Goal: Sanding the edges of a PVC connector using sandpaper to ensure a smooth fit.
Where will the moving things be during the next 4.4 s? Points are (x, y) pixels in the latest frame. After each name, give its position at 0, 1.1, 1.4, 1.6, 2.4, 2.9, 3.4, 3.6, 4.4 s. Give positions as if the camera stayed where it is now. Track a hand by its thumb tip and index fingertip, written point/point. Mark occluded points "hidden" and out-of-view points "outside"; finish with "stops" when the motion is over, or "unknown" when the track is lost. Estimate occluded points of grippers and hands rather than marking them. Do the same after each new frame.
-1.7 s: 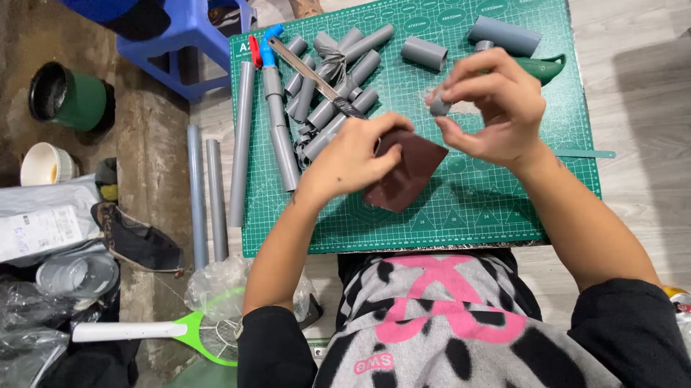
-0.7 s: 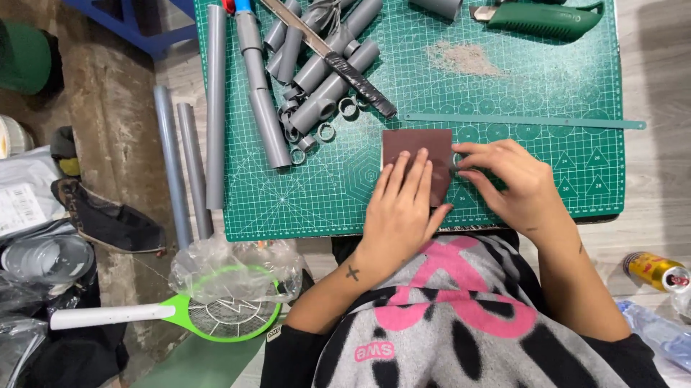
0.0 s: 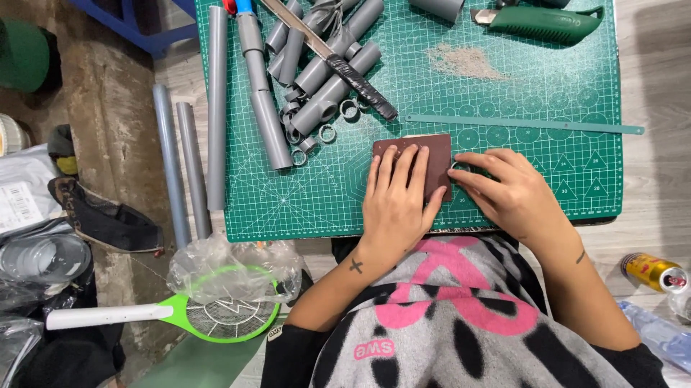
small gray PVC connector ring: (458, 170) (458, 182) (456, 166) (457, 168) (455, 170) (461, 188) (457, 186) stops
right hand: (462, 176)/(452, 174) (467, 193)/(446, 183) (462, 173)/(445, 166) (461, 174)/(448, 168) (450, 175)/(441, 168) (468, 200)/(451, 189) (466, 195)/(447, 191) (451, 196)/(446, 193) (462, 195)/(444, 193)

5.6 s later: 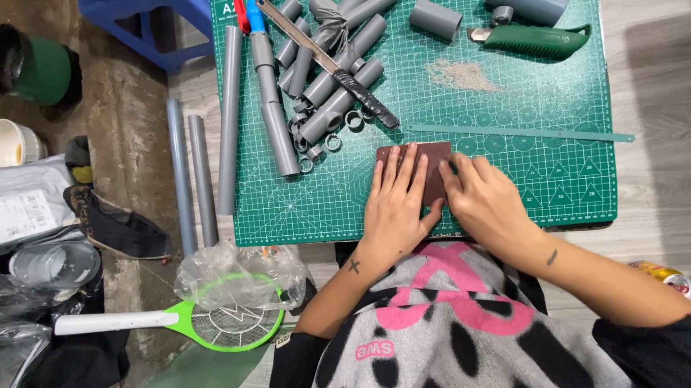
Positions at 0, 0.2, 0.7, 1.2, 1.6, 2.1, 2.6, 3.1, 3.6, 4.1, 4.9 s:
small gray PVC connector ring: (451, 167) (451, 190) (449, 184) (451, 187) (445, 162) (452, 188) (447, 176) (448, 189) (446, 184) (444, 166) (442, 188)
left hand: (441, 200)/(426, 157) (440, 201)/(425, 156) (438, 201)/(425, 156) (438, 201)/(425, 157) (439, 202)/(426, 156) (438, 201)/(425, 157) (440, 201)/(425, 156) (438, 201)/(420, 153) (438, 201)/(419, 154) (440, 201)/(420, 154) (431, 205)/(412, 154)
right hand: (454, 174)/(443, 167) (456, 199)/(445, 191) (452, 192)/(442, 184) (453, 195)/(443, 186) (449, 169)/(436, 159) (458, 197)/(444, 188) (453, 183)/(439, 178) (455, 198)/(443, 193) (450, 195)/(440, 188) (445, 176)/(437, 168) (449, 198)/(438, 188)

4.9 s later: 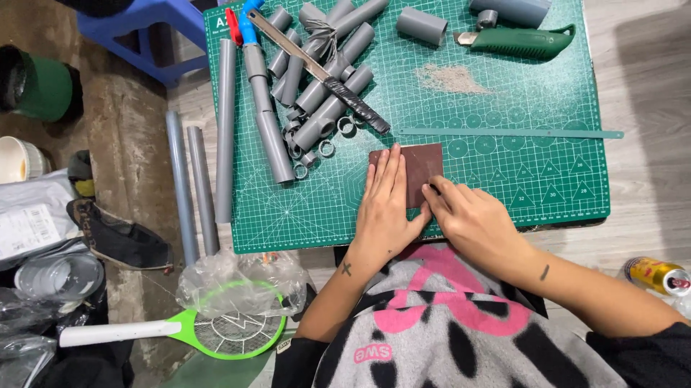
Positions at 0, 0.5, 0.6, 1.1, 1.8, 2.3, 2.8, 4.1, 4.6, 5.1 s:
small gray PVC connector ring: (433, 189) (434, 184) (435, 187) (431, 188) (429, 187) (436, 185) (427, 176) (422, 194) (425, 189) (417, 196)
left hand: (424, 206)/(403, 157) (426, 205)/(403, 156) (425, 204)/(403, 157) (426, 209)/(403, 156) (426, 211)/(404, 156) (427, 208)/(404, 157) (427, 214)/(403, 156) (427, 210)/(403, 155) (426, 204)/(407, 159) (422, 206)/(418, 187)
right hand: (441, 199)/(430, 190) (441, 195)/(429, 185) (443, 198)/(431, 191) (439, 199)/(425, 189) (435, 199)/(424, 189) (444, 196)/(433, 190) (435, 190)/(423, 177) (431, 199)/(426, 186) (435, 193)/(428, 180) (421, 205)/(420, 180)

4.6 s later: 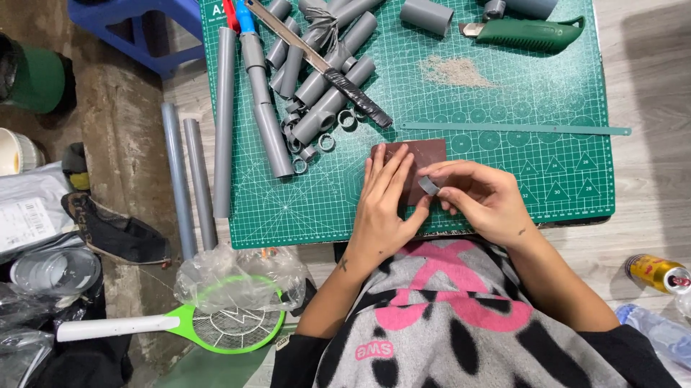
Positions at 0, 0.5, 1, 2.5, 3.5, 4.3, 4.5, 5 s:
brown folded sandpaper: (411, 169) (410, 166) (410, 169) (451, 104) (424, 46) (421, 65) (420, 59) (415, 55)
small gray PVC connector ring: (429, 185) (420, 193) (401, 197) (397, 122) (335, 60) stops
left hand: (429, 200)/(411, 154) (425, 203)/(421, 184) (411, 201)/(382, 179) (388, 129)/(382, 116) (332, 51)/(345, 65) (391, 67)/(358, 59) (388, 61)/(353, 57) (386, 59)/(356, 58)
right hand: (439, 190)/(432, 176) (424, 202)/(424, 176) (421, 179)/(422, 140) (459, 104)/(456, 89) (448, 40)/(463, 22) (457, 30)/(447, 38) (481, 27)/(442, 20) (435, 47)/(427, 20)

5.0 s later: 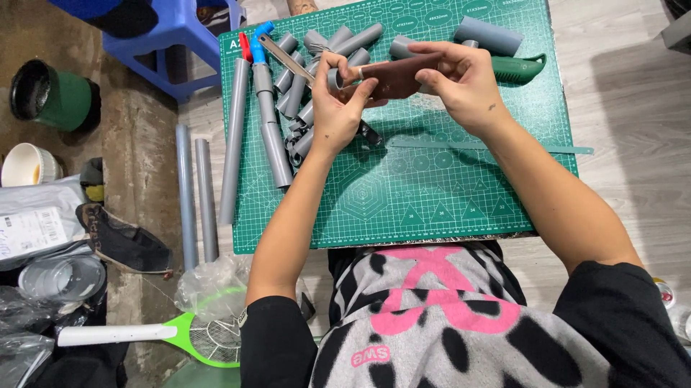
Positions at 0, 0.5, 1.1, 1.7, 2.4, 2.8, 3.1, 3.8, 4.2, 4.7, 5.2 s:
brown folded sandpaper: (399, 78) (401, 77) (396, 72) (416, 68) (408, 65) (405, 74) (404, 80) (401, 81) (400, 79) (398, 79) (398, 90)
small gray PVC connector ring: (335, 79) (341, 85) (335, 79) (343, 77) (384, 69) (385, 70) (386, 74) (394, 82) (398, 85) (395, 82) (383, 73)
left hand: (374, 80)/(349, 79) (375, 77)/(355, 83) (370, 74)/(345, 78) (356, 71)/(358, 76) (382, 78)/(375, 60) (391, 87)/(378, 67) (391, 87)/(381, 64) (397, 92)/(390, 72) (400, 97)/(393, 75) (397, 94)/(392, 72) (386, 85)/(381, 65)
right hand: (415, 72)/(408, 49) (407, 85)/(404, 70) (413, 78)/(392, 73) (420, 69)/(409, 44) (414, 89)/(422, 37) (405, 93)/(402, 53) (399, 100)/(405, 53) (400, 101)/(400, 55) (402, 100)/(397, 53) (399, 105)/(398, 56) (406, 116)/(393, 64)

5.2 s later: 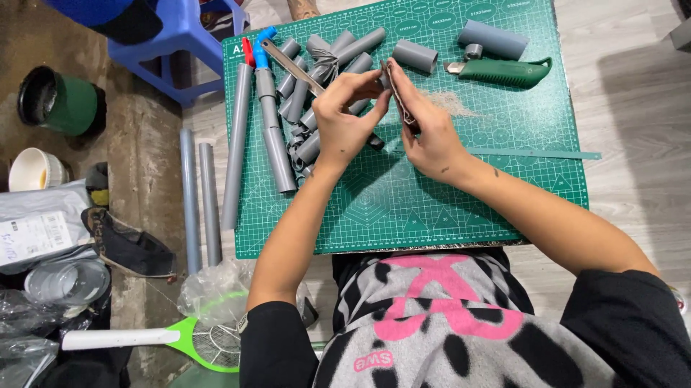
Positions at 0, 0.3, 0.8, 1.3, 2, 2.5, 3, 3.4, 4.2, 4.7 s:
brown folded sandpaper: (399, 96) (402, 92) (402, 84) (397, 89) (397, 79) (404, 71) (393, 93) (391, 93) (394, 96) (414, 59)
small gray PVC connector ring: (384, 80) (386, 80) (392, 83) (392, 91) (399, 95) (387, 79) (380, 83) (381, 83) (384, 82) (405, 96)
left hand: (388, 91)/(382, 72) (392, 91)/(382, 70) (395, 97)/(386, 73) (394, 100)/(389, 82) (399, 106)/(395, 86) (383, 91)/(379, 68) (387, 92)/(379, 70) (388, 93)/(382, 80) (390, 96)/(385, 76) (403, 110)/(401, 90)
right hand: (408, 122)/(395, 70) (395, 112)/(401, 63) (405, 100)/(404, 60) (405, 112)/(395, 68) (407, 105)/(398, 56) (423, 99)/(417, 47) (405, 105)/(392, 70) (403, 106)/(388, 72) (408, 110)/(393, 71) (425, 85)/(432, 29)

